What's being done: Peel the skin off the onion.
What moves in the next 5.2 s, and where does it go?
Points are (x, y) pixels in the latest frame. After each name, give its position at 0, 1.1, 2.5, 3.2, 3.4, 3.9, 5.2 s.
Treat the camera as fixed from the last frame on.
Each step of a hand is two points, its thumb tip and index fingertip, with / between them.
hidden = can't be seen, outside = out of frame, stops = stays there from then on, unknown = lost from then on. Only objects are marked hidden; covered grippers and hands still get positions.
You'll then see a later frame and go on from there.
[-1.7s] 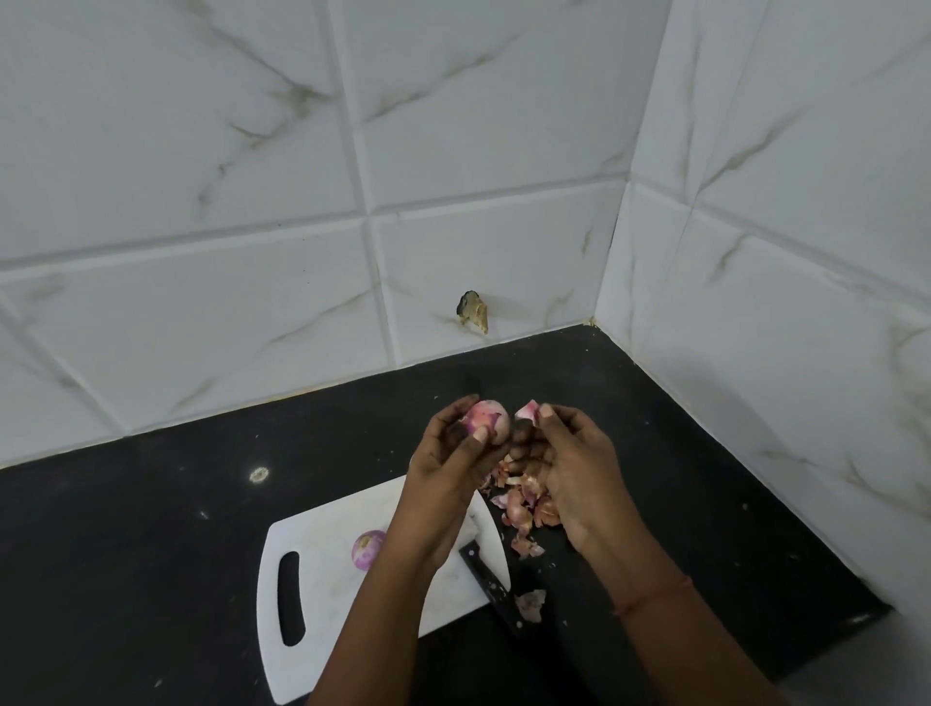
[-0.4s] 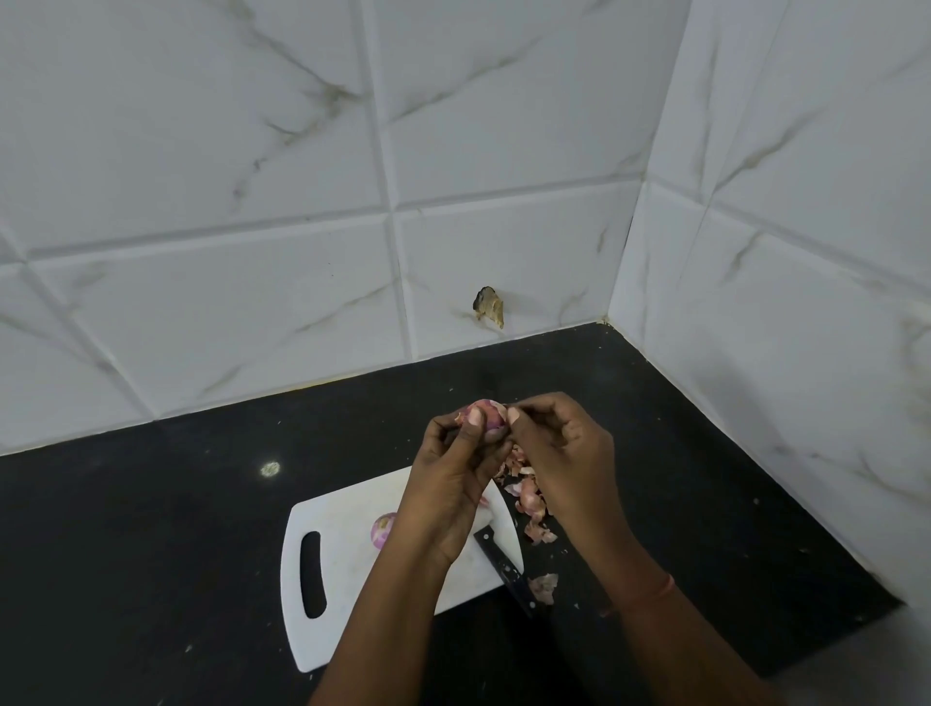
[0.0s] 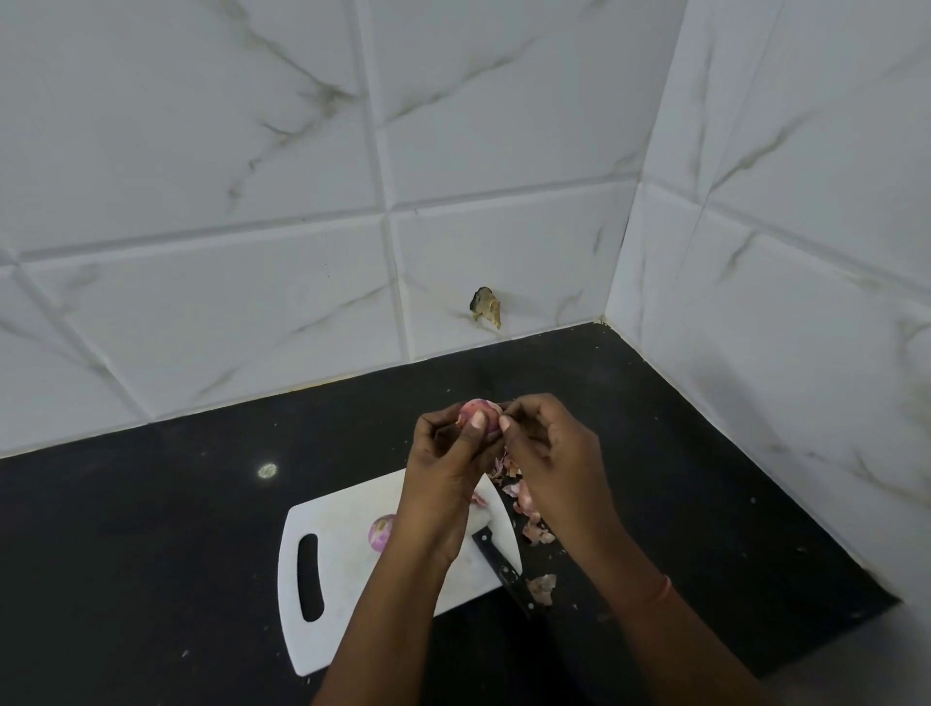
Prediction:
small red onion: (480, 419) (479, 417) (468, 410) (468, 395) (466, 398) (454, 409) (444, 415)
left hand: (484, 419)/(474, 407) (485, 431)/(474, 398) (476, 423)/(467, 384) (475, 410)/(465, 370) (471, 413)/(464, 375) (458, 423)/(451, 384) (457, 426)/(440, 388)
right hand: (505, 422)/(505, 412) (498, 423)/(508, 417) (488, 411)/(493, 397) (493, 393)/(492, 390) (493, 396)/(491, 392) (482, 414)/(480, 406) (490, 407)/(482, 395)

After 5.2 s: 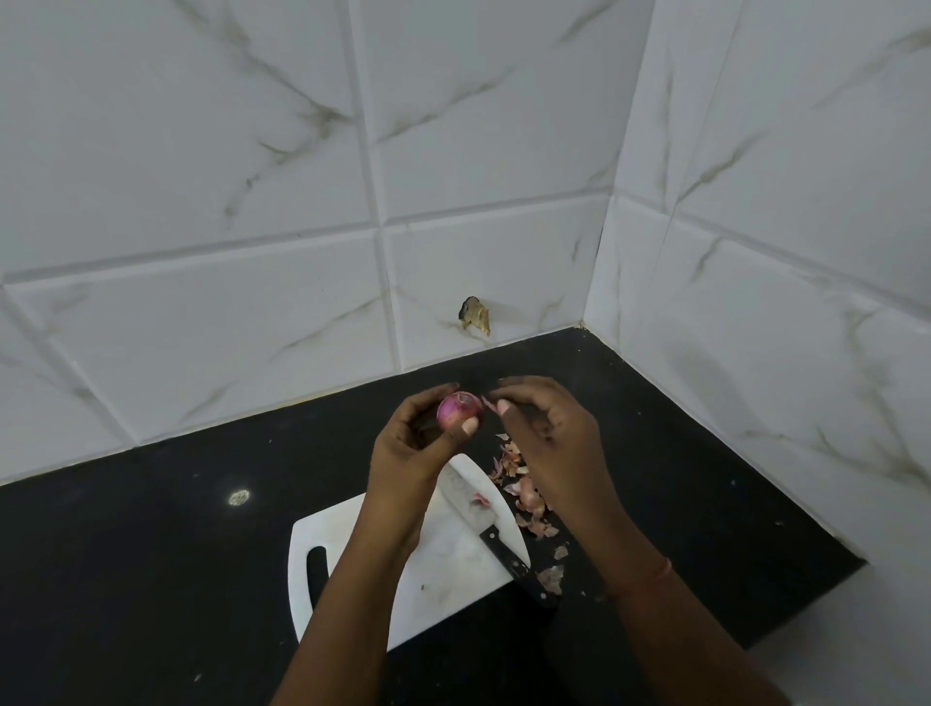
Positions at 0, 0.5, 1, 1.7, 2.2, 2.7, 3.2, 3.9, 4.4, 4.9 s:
small red onion: (460, 413) (460, 418) (473, 419) (500, 431) (490, 425) (473, 421) (468, 417) (462, 413) (461, 415) (455, 411)
left hand: (474, 423)/(454, 389) (484, 428)/(459, 394) (493, 440)/(470, 389) (491, 424)/(506, 416) (483, 422)/(489, 417) (485, 437)/(465, 403) (489, 433)/(455, 401) (475, 429)/(449, 394) (472, 431)/(453, 393) (453, 421)/(446, 392)
right hand: (504, 403)/(496, 393) (483, 411)/(483, 397) (506, 407)/(501, 406) (530, 414)/(519, 411) (529, 416)/(520, 406) (529, 417)/(518, 399) (496, 410)/(490, 404) (492, 415)/(489, 403) (487, 417)/(484, 408) (485, 410)/(480, 400)

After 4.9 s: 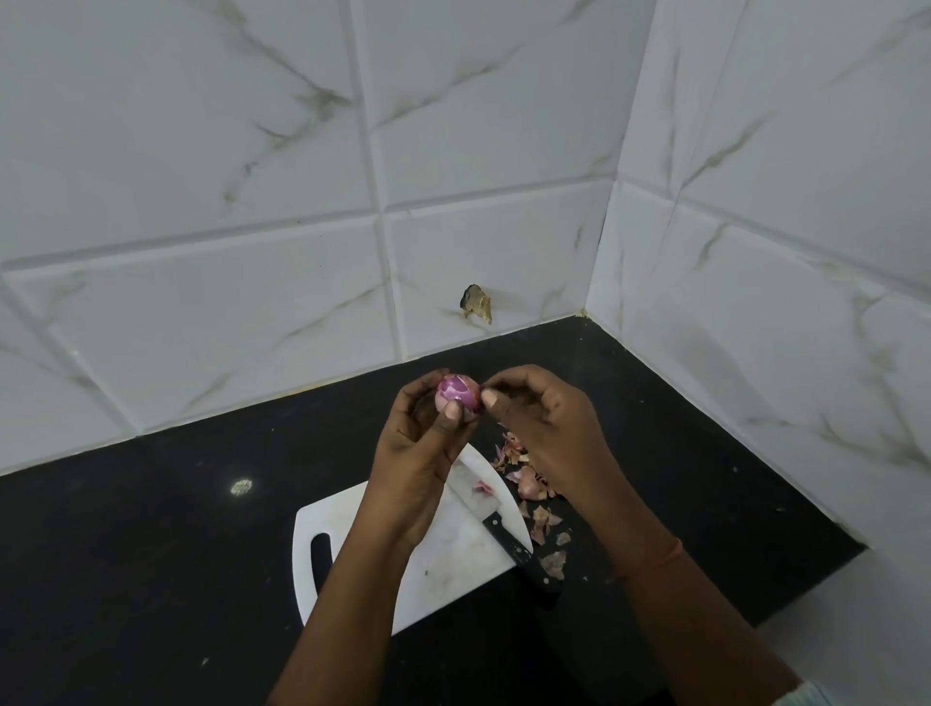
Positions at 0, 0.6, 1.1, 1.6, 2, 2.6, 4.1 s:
left hand: (457, 407)/(449, 378) (467, 411)/(441, 375) (468, 419)/(453, 382) (456, 389)/(467, 370) (459, 397)/(462, 372) (470, 404)/(456, 374) (456, 402)/(456, 377)
right hand: (489, 397)/(484, 387) (480, 395)/(480, 386) (489, 401)/(491, 393) (492, 384)/(489, 361) (493, 392)/(490, 373) (499, 390)/(496, 376) (513, 367)/(503, 372)

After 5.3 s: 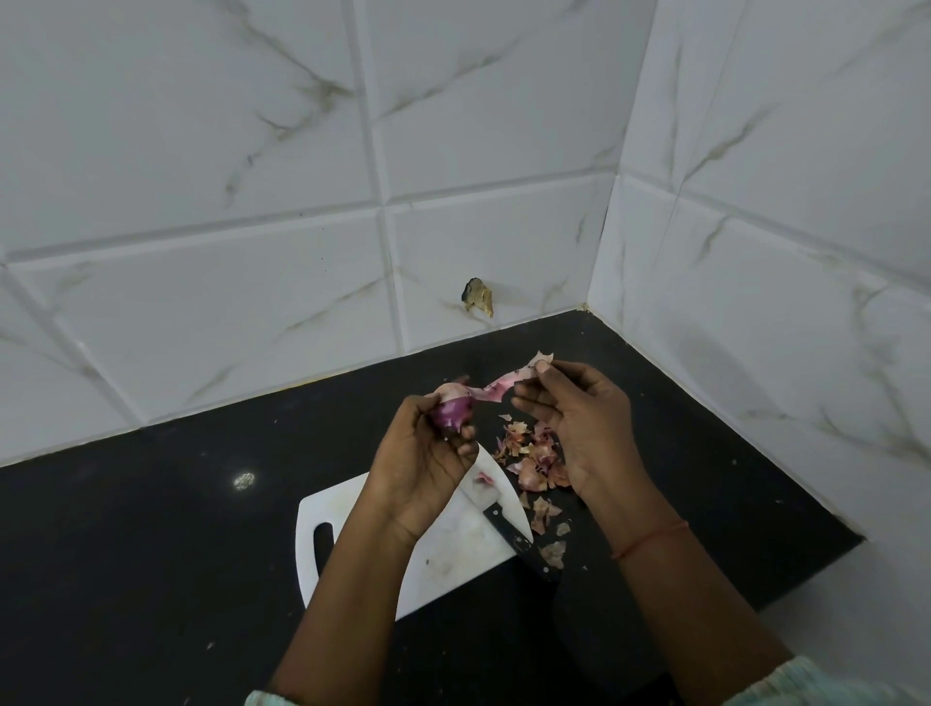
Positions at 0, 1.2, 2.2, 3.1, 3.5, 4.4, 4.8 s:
small red onion: (451, 406) (454, 404) (460, 406) (461, 389) (458, 390) (449, 386) (450, 391)
left hand: (445, 397)/(474, 385) (454, 393)/(472, 385) (460, 400)/(466, 386) (449, 401)/(455, 366) (468, 409)/(454, 367) (461, 405)/(446, 363) (468, 410)/(450, 367)
right hand: (540, 371)/(536, 366) (463, 405)/(462, 383) (517, 380)/(515, 374) (481, 413)/(487, 394) (475, 400)/(482, 387) (477, 394)/(474, 375) (475, 393)/(478, 387)

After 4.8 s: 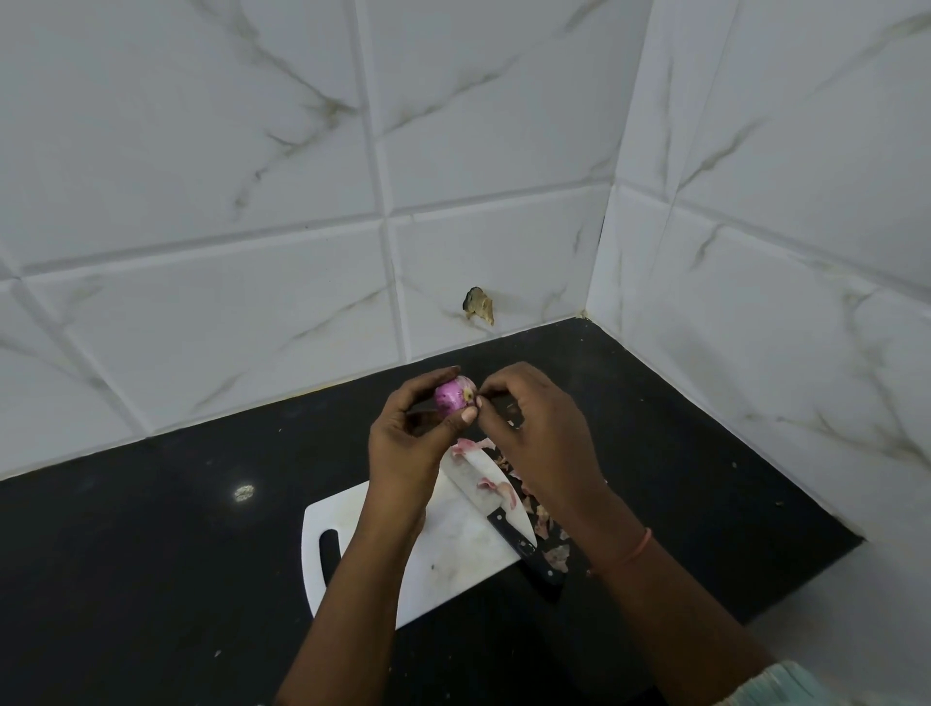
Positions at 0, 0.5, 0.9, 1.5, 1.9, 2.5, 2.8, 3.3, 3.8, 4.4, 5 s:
left hand: (472, 414)/(455, 372) (456, 408)/(457, 371) (459, 406)/(450, 371) (464, 404)/(458, 374) (446, 398)/(466, 384) (453, 400)/(460, 368) (454, 403)/(458, 372) (435, 390)/(457, 370) (442, 394)/(464, 383) (439, 399)/(458, 386) (427, 408)/(441, 379)
right hand: (479, 397)/(482, 391) (483, 398)/(474, 397) (471, 398)/(478, 385) (476, 396)/(469, 391) (518, 373)/(523, 373) (466, 393)/(472, 378) (470, 396)/(469, 386) (470, 393)/(471, 386) (474, 397)/(465, 389) (519, 380)/(509, 365) (533, 377)/(523, 362)

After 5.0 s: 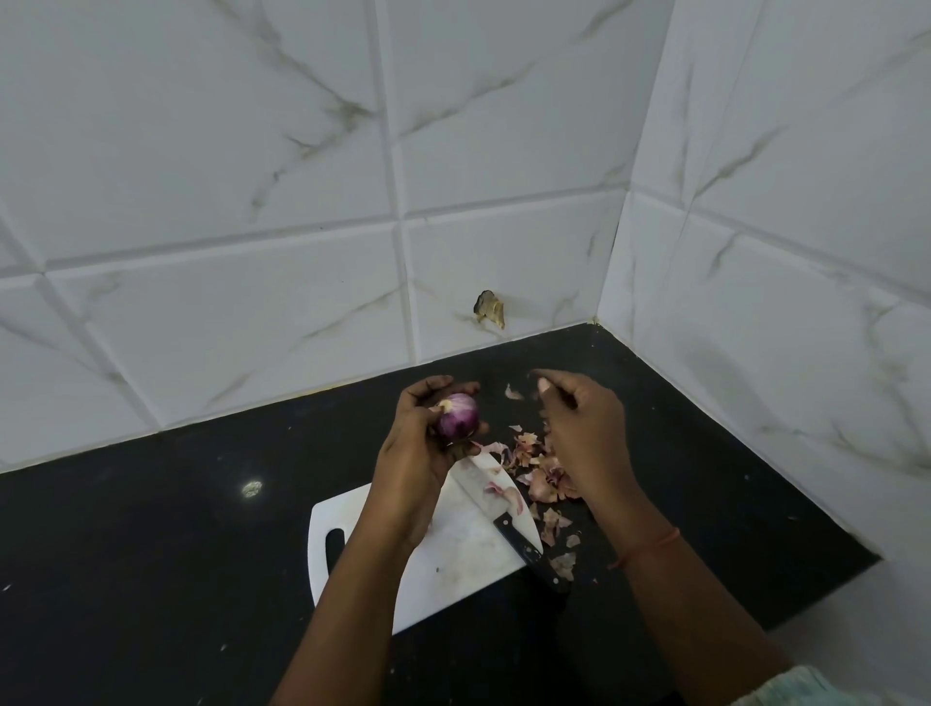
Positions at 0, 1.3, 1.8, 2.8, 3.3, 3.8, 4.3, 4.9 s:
left hand: (436, 411)/(451, 382) (458, 414)/(453, 382) (471, 415)/(472, 390) (456, 444)/(467, 391) (441, 443)/(467, 392) (448, 444)/(450, 386) (463, 436)/(444, 388) (462, 436)/(440, 388)
right hand: (544, 383)/(533, 368) (481, 404)/(481, 399) (483, 407)/(486, 398) (491, 389)/(490, 382) (512, 375)/(506, 373) (508, 397)/(503, 384) (474, 408)/(474, 395) (471, 403)/(469, 394)

